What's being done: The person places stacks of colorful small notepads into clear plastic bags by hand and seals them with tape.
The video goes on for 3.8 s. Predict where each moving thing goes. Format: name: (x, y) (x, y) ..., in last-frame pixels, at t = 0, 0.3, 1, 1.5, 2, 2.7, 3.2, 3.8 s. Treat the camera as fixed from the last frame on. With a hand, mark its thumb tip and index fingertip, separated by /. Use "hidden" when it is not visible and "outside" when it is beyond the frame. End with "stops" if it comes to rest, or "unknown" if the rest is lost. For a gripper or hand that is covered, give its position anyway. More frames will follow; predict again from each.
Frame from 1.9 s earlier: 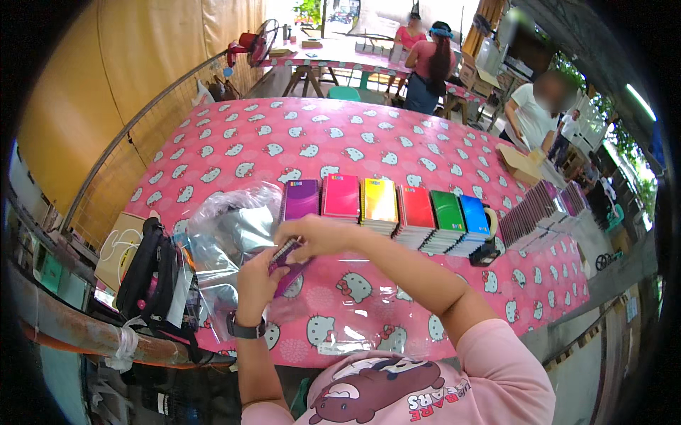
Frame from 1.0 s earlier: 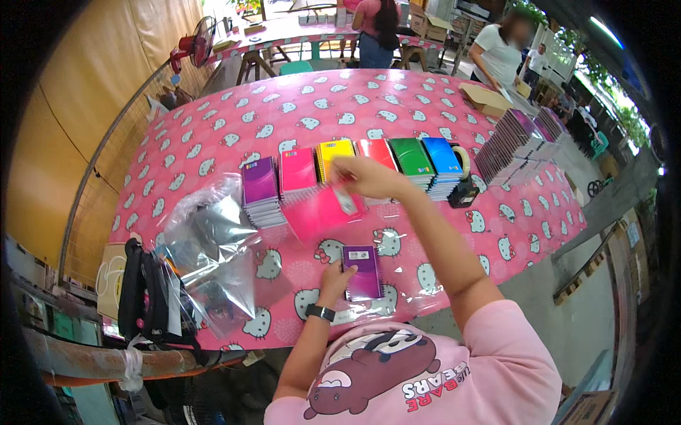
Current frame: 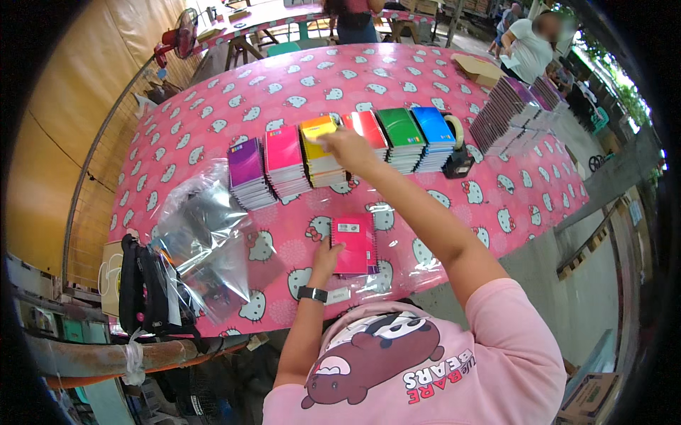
pink notepad: (351, 244) (347, 242) (351, 228) (354, 217) hidden hidden hidden hidden
yellow notepad: (320, 136) (368, 248) (371, 264) (371, 259) (375, 254) (373, 270) (368, 270) (377, 275)
red notepad: (366, 129) (366, 129) (351, 242) (351, 246) (352, 243) (345, 265) (338, 266) (352, 265)
green notepad: (400, 127) (400, 127) (400, 127) (397, 128) (399, 124) (357, 243) (352, 244) (366, 249)
blue notepad: (432, 124) (432, 124) (432, 124) (432, 124) (432, 124) (436, 126) (388, 171) (373, 222)
left hand: (342, 243)/(341, 239) (347, 235)/(343, 235) (333, 233)/(340, 230) (347, 244)/(340, 234) (348, 241)/(340, 231) (346, 240)/(342, 231) (335, 237)/(333, 229) (353, 234)/(349, 228)
right hand: (326, 148)/(322, 143) (366, 229)/(364, 221) (372, 249)/(377, 244) (397, 134)/(414, 126) (399, 134)/(415, 117) (451, 133)/(463, 131) (396, 201)/(397, 189) (367, 241)/(374, 218)

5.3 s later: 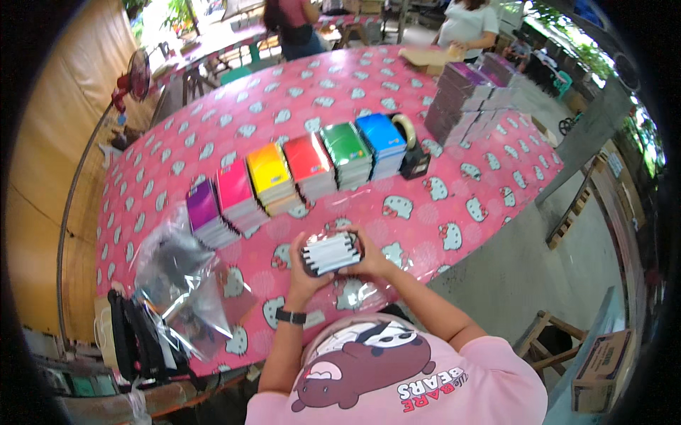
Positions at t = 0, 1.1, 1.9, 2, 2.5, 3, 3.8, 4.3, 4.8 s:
blue notepad: (332, 258) (328, 250) (330, 253) (327, 252) (332, 249) (323, 251) (321, 255) (321, 248) (327, 255)
clear plastic wrapper: (351, 278) (351, 278) (358, 277) (347, 281) (352, 275) (340, 276) (293, 268) (319, 266) (322, 254)
left hand: (335, 274)/(306, 239) (329, 253)/(319, 248) (321, 247)/(298, 244) (333, 248)/(300, 243) (340, 256)/(305, 239) (323, 257)/(301, 245) (286, 280)/(278, 273) (328, 267)/(276, 251) (298, 216)/(291, 207)
right hand: (340, 274)/(340, 230) (357, 234)/(363, 226) (368, 255)/(364, 246) (350, 273)/(340, 260) (353, 241)/(356, 231) (331, 259)/(341, 231) (332, 260)/(321, 236) (304, 259)/(304, 240) (314, 250)/(311, 230)

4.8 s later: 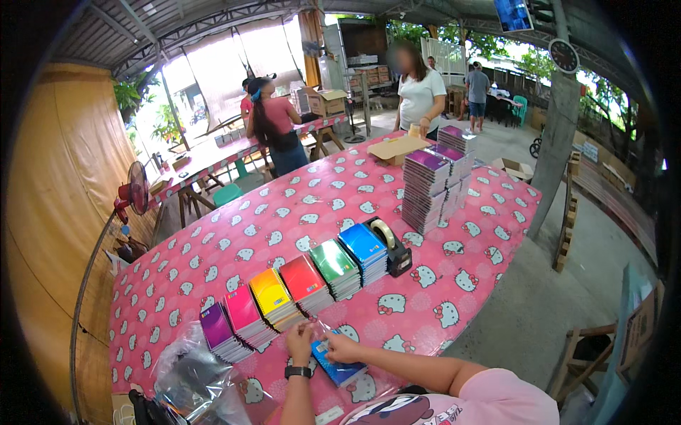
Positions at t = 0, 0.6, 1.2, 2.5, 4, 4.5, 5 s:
clear plastic wrapper: (334, 357) (340, 365) (342, 367) (345, 367) (344, 349) stops
left hand: (307, 327)/(300, 320) (331, 371)/(315, 355) (344, 369)/(328, 348) (344, 370)/(329, 345) (350, 371)/(327, 345) (352, 371)/(344, 354) (330, 382)/(321, 367)
right hand: (326, 354)/(321, 338) (347, 372)/(318, 350) (342, 381)/(323, 338) (407, 262)/(408, 259) (356, 370)/(349, 330) (372, 345)/(369, 319) (363, 352)/(353, 331)

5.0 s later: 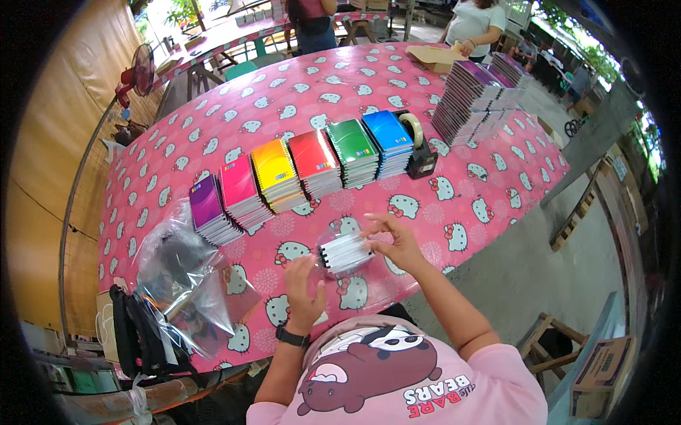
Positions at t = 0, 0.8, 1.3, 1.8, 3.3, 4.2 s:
left hand: (322, 280)/(317, 261) (340, 286)/(348, 258) (341, 288)/(353, 259) (335, 291)/(347, 260) (354, 273)/(329, 233) (334, 262)/(321, 237)
right hand: (365, 253)/(360, 225) (356, 263)/(346, 218) (403, 180)/(405, 165) (425, 150)/(431, 142) (362, 225)/(362, 202) (346, 272)/(351, 248)

